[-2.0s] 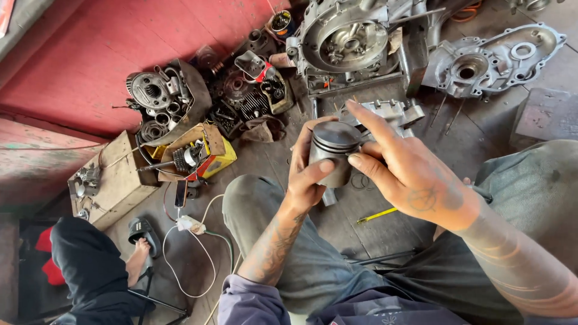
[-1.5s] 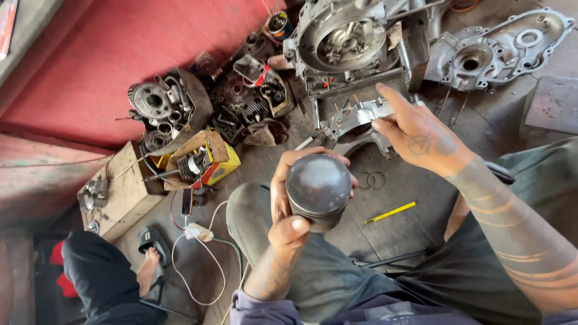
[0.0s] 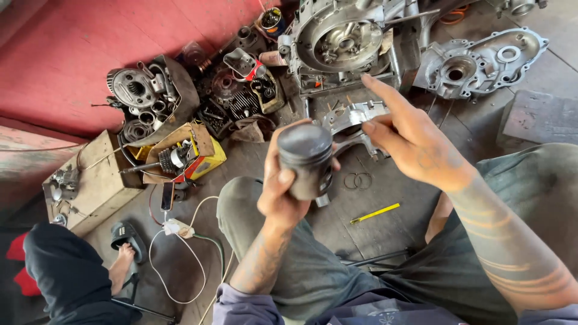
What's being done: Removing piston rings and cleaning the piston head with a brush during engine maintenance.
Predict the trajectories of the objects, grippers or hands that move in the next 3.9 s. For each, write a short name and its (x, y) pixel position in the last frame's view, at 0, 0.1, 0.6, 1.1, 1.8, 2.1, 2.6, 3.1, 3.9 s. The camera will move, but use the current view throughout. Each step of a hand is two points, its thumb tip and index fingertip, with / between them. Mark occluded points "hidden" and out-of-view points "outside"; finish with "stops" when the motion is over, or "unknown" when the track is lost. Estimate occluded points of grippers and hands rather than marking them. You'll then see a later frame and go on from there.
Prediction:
metal piston: (306, 161) (313, 156) (328, 161) (299, 186) (341, 164) (344, 166) (296, 177) (335, 164) (310, 148)
black-handled cleaning tool: hidden hidden (466, 179) (476, 183) (491, 188) (500, 191) (499, 169) (477, 192) hidden
left hand: (290, 174)/(310, 125) (300, 169)/(315, 123) (316, 168)/(327, 135) (272, 198)/(318, 149) (322, 169)/(337, 129) (326, 173)/(337, 131) (268, 183)/(297, 136) (320, 174)/(339, 130) (286, 148)/(320, 113)
right hand: (368, 126)/(360, 76) (357, 146)/(350, 85) (348, 164)/(335, 105) (386, 107)/(381, 70) (361, 169)/(348, 107) (362, 175)/(348, 112) (386, 114)/(381, 78) (352, 174)/(342, 111) (355, 154)/(346, 92)

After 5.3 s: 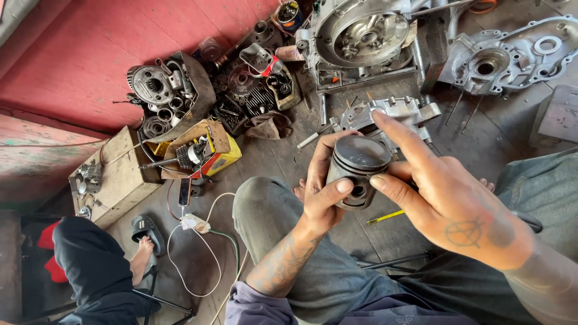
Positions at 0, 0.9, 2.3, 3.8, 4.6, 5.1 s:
metal piston: (358, 171) (325, 158) (346, 159) (361, 156) (343, 187) (359, 151)
black-handled cleaning tool: (527, 221) (548, 182) hidden (527, 200) (529, 180) (495, 196)
left hand: (346, 184)/(354, 136) (316, 173)/(314, 129) (331, 165)/(343, 127) (344, 163)/(356, 121) (322, 216)/(343, 139) (335, 145)/(357, 118)
right hand: (378, 182)/(372, 112) (422, 111)/(434, 63) (377, 172)/(366, 110) (381, 165)/(370, 106) (404, 133)/(398, 98) (374, 160)/(366, 104)

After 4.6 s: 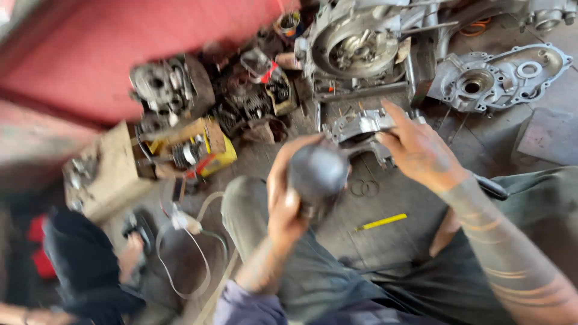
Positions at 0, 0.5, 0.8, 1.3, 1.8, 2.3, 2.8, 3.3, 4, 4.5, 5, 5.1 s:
metal piston: (317, 181) (338, 151) (337, 155) (339, 153) (328, 153) (317, 143) (337, 152) (308, 134) (343, 153) (343, 150) (345, 149) (347, 149)
black-handled cleaning tool: (490, 187) (449, 196) hidden hidden hidden hidden (478, 195) hidden hidden hidden hidden hidden
left hand: (294, 204)/(321, 138) (316, 144)/(338, 121) (327, 162)/(338, 122) (350, 168)/(337, 123) (344, 170)/(317, 123) (304, 146)/(318, 111) (336, 173)/(326, 122) (305, 140)/(298, 104) (339, 174)/(325, 122) (346, 174)/(330, 121) (337, 162)/(336, 118) (339, 158)/(340, 117)
right hand: (383, 138)/(379, 105) (349, 159)/(344, 107) (360, 155)/(354, 101) (359, 160)/(349, 108) (362, 162)/(349, 115) (375, 134)/(364, 83) (366, 168)/(351, 109) (382, 126)/(383, 76) (389, 134)/(382, 81) (383, 163)/(365, 107) (372, 157)/(362, 100) (375, 153)/(363, 101)

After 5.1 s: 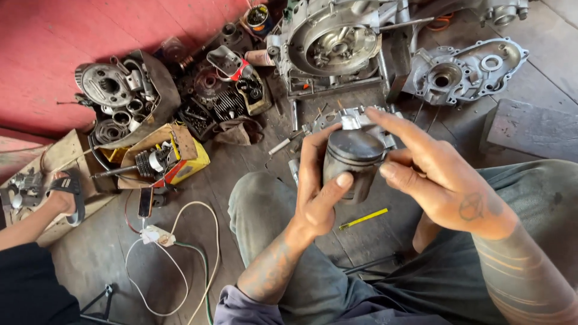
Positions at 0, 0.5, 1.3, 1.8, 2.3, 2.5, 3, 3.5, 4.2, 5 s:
metal piston: (352, 165) (362, 170) (298, 142) (359, 152) (371, 154) (369, 157) (362, 163) stops
black-handled cleaning tool: hidden hidden hidden hidden (536, 207) (536, 208) hidden hidden (512, 215) (527, 214)
left hand: (346, 178)/(339, 129) (360, 186)/(350, 134) (287, 157)/(283, 110) (358, 170)/(355, 117) (382, 180)/(361, 120) (377, 180)/(359, 122) (367, 188)/(355, 127) (369, 196)/(347, 129) (367, 185)/(343, 127) (373, 188)/(338, 130)
right hand: (384, 169)/(365, 111) (389, 179)/(369, 117) (380, 149)/(372, 101) (398, 156)/(387, 92) (394, 167)/(384, 104) (393, 166)/(381, 105) (398, 170)/(382, 108) (400, 159)/(386, 97) (382, 177)/(370, 113) (394, 173)/(380, 114)

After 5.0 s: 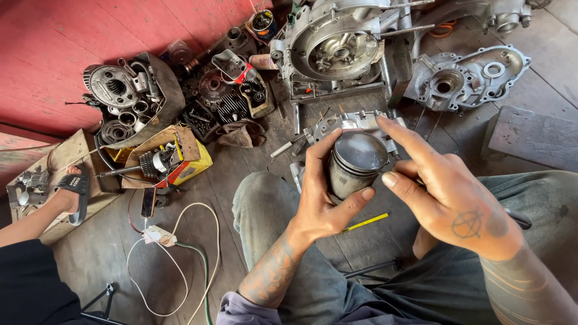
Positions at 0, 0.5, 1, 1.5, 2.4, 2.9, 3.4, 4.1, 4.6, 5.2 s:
metal piston: (356, 164) (355, 167) (353, 168) (354, 175) (360, 182) (350, 170) (343, 164) (358, 168) (356, 174) (352, 172)
black-handled cleaning tool: (518, 218) (528, 214) (522, 213) (526, 220) (536, 221) (536, 221) (514, 219) (537, 216) (530, 226) (526, 222)
left hand: (369, 190)/(335, 133) (369, 195)/(339, 134) (368, 192)/(337, 139) (370, 201)/(334, 150) (378, 209)/(351, 145) (370, 195)/(336, 134) (364, 189)/(333, 128) (374, 194)/(347, 131) (377, 199)/(351, 138) (372, 198)/(350, 141)
right hand: (390, 176)/(377, 118) (395, 171)/(388, 107) (391, 170)/(384, 109) (393, 179)/(382, 114) (397, 180)/(386, 143) (394, 185)/(394, 178) (384, 179)/(384, 174) (403, 168)/(405, 169) (401, 173)/(401, 172) (393, 174)/(396, 176)

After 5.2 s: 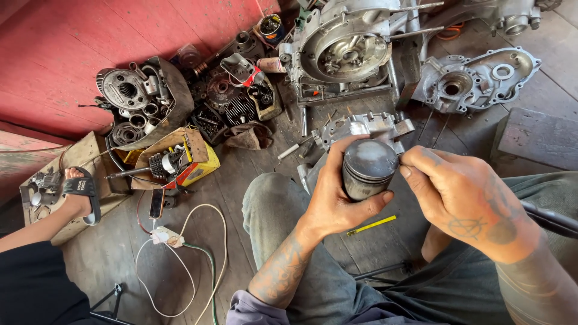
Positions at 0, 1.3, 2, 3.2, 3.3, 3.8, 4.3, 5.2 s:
metal piston: (368, 170) (371, 166) (357, 165) (352, 165) (365, 171) (350, 161) (341, 153) (345, 161)
black-handled cleaning tool: (546, 218) (542, 220) hidden (519, 194) (514, 202) (521, 222) (486, 180) (509, 183)
left hand: (388, 195)/(365, 139) (385, 192)/(349, 139) (374, 185)/(349, 130) (370, 187)/(331, 143) (381, 195)/(353, 147) (368, 178)/(328, 142) (354, 174)/(333, 128) (359, 177)/(330, 132)
right hand: (409, 172)/(411, 174) (387, 186)/(415, 188) (424, 173)/(396, 155) (395, 175)/(389, 168) (392, 177)/(385, 173) (401, 166)/(388, 166) (385, 157)/(384, 153) (394, 159)/(388, 159)

